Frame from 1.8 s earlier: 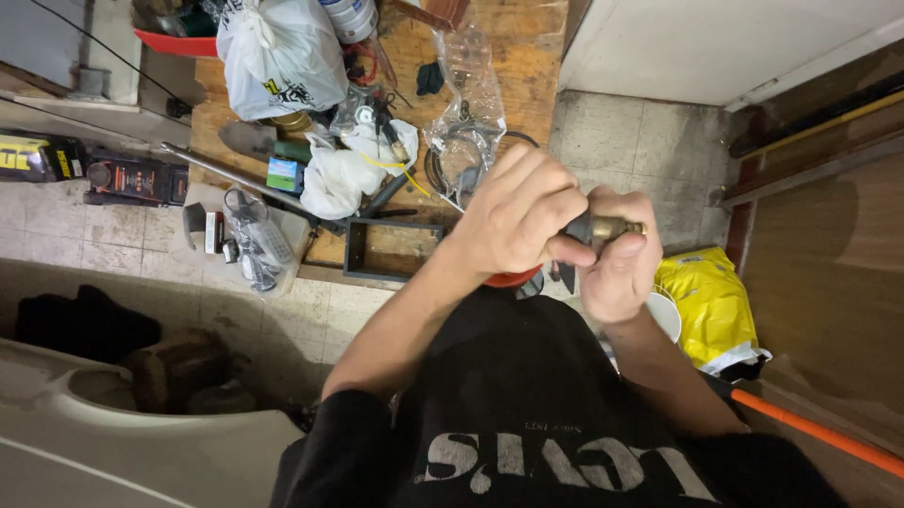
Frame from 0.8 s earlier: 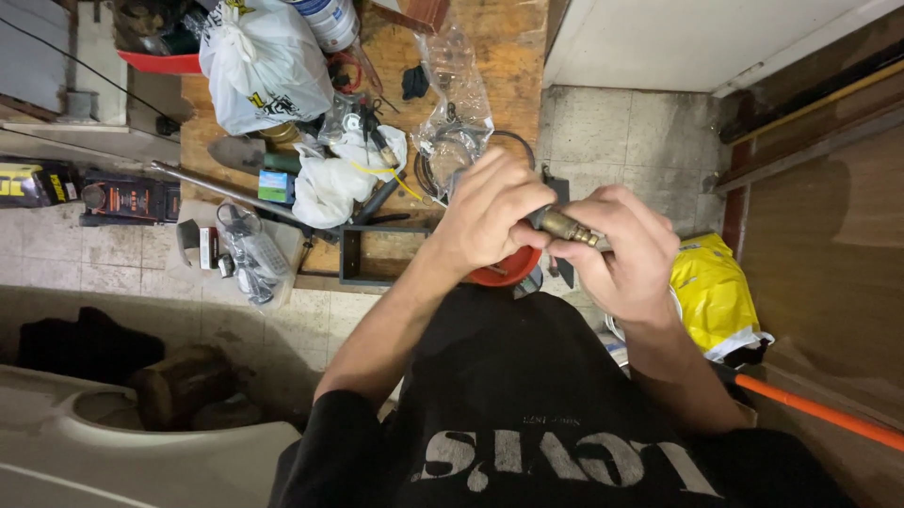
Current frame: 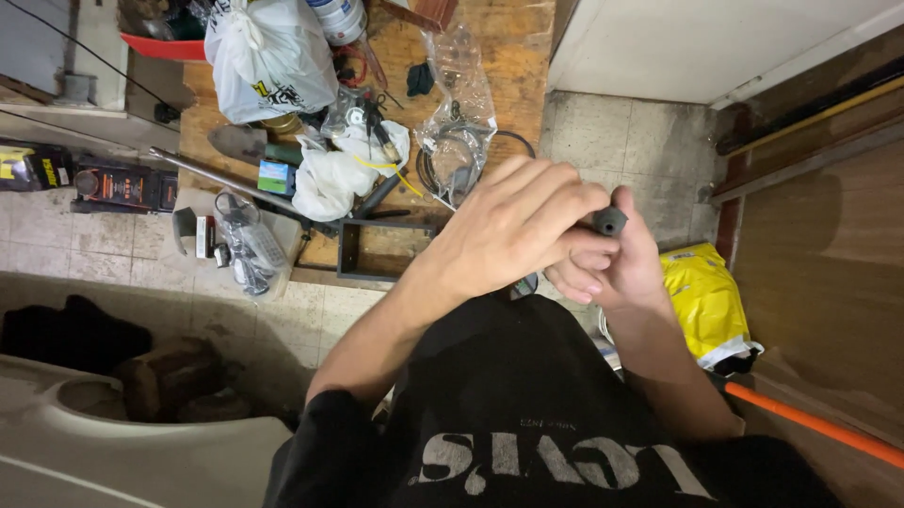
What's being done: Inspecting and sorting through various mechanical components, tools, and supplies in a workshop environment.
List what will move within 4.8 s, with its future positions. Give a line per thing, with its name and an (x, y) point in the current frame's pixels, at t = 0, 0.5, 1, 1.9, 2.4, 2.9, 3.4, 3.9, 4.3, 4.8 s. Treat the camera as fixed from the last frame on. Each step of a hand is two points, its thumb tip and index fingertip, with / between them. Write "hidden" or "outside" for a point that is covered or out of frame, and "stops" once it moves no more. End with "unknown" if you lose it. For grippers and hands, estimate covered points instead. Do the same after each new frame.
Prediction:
brass fitting with black plastic end: (605, 222) (587, 227) (580, 219) (575, 195) (571, 198) (572, 202) (587, 221) (634, 231) (638, 254) (655, 367)
left hand: (610, 240)/(615, 195) (590, 249)/(574, 213) (585, 245)/(581, 209) (568, 188)/(564, 187) (558, 181)/(566, 196) (552, 186)/(569, 193) (584, 242)/(601, 191) (622, 241)/(643, 204) (641, 268)/(650, 244) (630, 376)/(654, 356)
right hand: (630, 190)/(587, 264) (592, 193)/(565, 235) (605, 193)/(588, 235) (602, 188)/(571, 218) (591, 205)/(565, 222) (581, 221)/(573, 225) (598, 240)/(591, 222) (622, 241)/(644, 220) (634, 261)/(647, 252) (641, 364)/(649, 360)

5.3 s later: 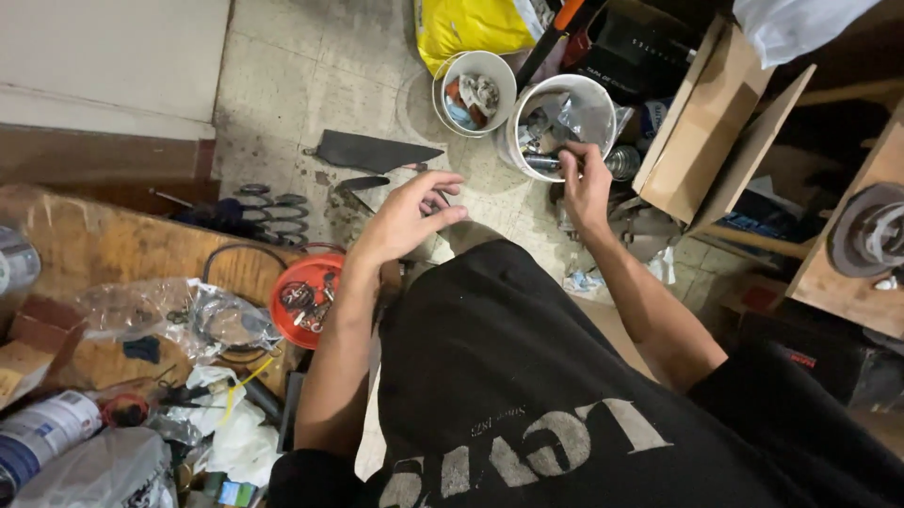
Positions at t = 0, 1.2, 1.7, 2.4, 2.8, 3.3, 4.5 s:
small yellow cardboard box: (20, 373) (20, 373) (20, 373) (34, 379) (100, 438) (177, 423) (88, 449)
left hand: (468, 214)/(463, 176) (282, 239)/(258, 218) (161, 339)/(116, 348) (72, 359)/(14, 398) (199, 422)/(55, 448) (201, 448)/(148, 412) (154, 462)/(54, 468)
right hand: (567, 152)/(570, 142) (362, 182)/(354, 171) (248, 301)/(235, 297) (231, 313)/(233, 297) (108, 427)/(113, 371) (184, 389)/(176, 368) (144, 414)/(72, 352)

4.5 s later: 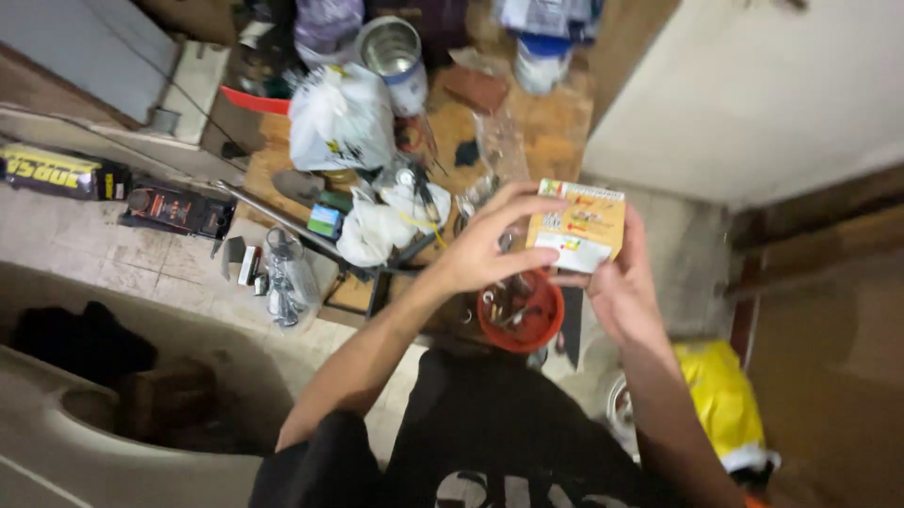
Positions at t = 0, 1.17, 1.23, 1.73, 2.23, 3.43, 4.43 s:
small yellow cardboard box: (576, 226) outside outside hidden hidden hidden hidden
clear plastic clamshell package: (545, 14) (545, 14) (545, 14) (545, 14) (545, 14) (545, 14) (514, 82)
left hand: (554, 264)/(563, 204) outside outside outside outside (506, 57)/(486, 73) (468, 83)/(472, 59)
right hand: (604, 266)/(616, 202) (252, 1)/outside outside unknown

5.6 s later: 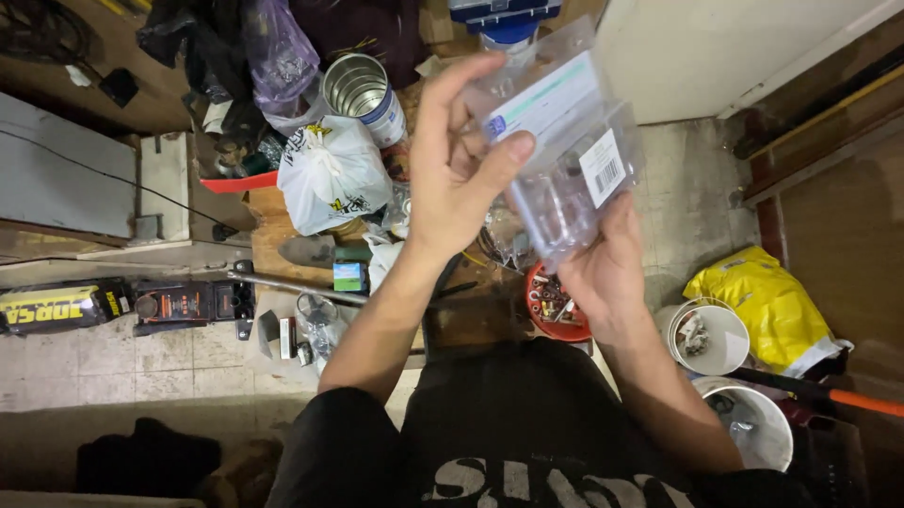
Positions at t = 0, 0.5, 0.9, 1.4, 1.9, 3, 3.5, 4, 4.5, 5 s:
clear plastic clamshell package: (557, 145) (565, 156) (553, 164) (543, 166) (542, 162) (530, 181) (494, 197) (452, 236) stops
left hand: (524, 138)/(491, 61) (504, 164)/(481, 70) (454, 176)/(460, 102) (489, 196)/(474, 121) (465, 193)/(464, 138) (522, 240)/(494, 176) (504, 250)/(475, 210) (456, 264)/(430, 235) (451, 275)/(435, 249) (436, 280)/(415, 261)
right hand: (621, 195)/(590, 148) (627, 209)/(600, 159) (604, 225)/(586, 190) (598, 204)/(572, 180) (607, 208)/(585, 188) (496, 235)/(505, 218) (483, 234)/(488, 235) (468, 238)/(476, 240) (498, 224)/(494, 229) (513, 230)/(519, 223)

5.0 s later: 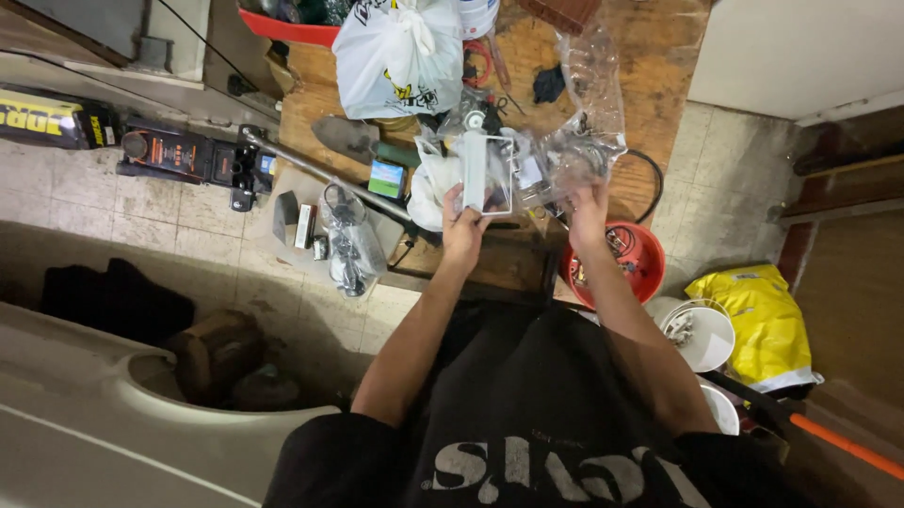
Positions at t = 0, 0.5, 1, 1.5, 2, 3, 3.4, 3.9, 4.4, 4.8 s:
clear plastic clamshell package: (523, 172) (509, 172) (510, 175) (518, 174) (519, 169) (543, 166) (531, 167) stops
small chrome socket: hidden hidden hidden hidden hidden hidden (532, 169) (385, 242) (381, 239) (377, 236)
small chrome socket: hidden hidden hidden hidden hidden (589, 204) (572, 205) (431, 220) (393, 238) (394, 223)
left hand: (480, 211)/(462, 184) (471, 207)/(453, 190) (473, 211)/(461, 199) (486, 208)/(478, 196) (499, 214)/(491, 196) (529, 160)/(529, 152) (537, 174)/(530, 168) (400, 243)/(388, 225) (394, 227)/(396, 221) (393, 235)/(391, 216)
right hand: (579, 182)/(589, 177) (514, 179)/(520, 143) (521, 184)/(527, 148) (513, 169)/(528, 159) (506, 161)/(522, 149) (585, 174)/(581, 183) (565, 207)/(567, 188) (437, 226)/(435, 202) (396, 243)/(407, 230) (405, 231)/(412, 212)

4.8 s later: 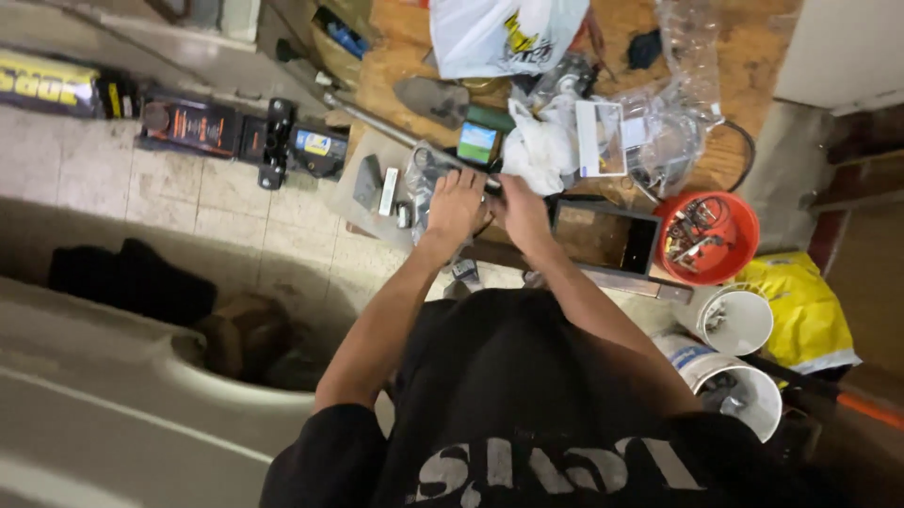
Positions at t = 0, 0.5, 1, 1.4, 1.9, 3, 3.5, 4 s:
clear plastic clamshell package: (630, 135) (631, 133) (628, 131) (763, 193) (784, 385) (753, 392) stops
left hand: (484, 202)/(483, 182) (576, 151)/(537, 117) (585, 150)/(556, 119) (743, 224)/(743, 199) (804, 385)/(792, 374) (834, 359)/(821, 348) (745, 193)/(735, 176) outside
right hand: (498, 198)/(502, 179) (662, 155)/(708, 129) (666, 173)/(672, 160) (756, 257)/(793, 229) (801, 413)/(830, 410) (739, 336)/(745, 326) (764, 192)/(758, 181) (690, 51)/(696, 32)

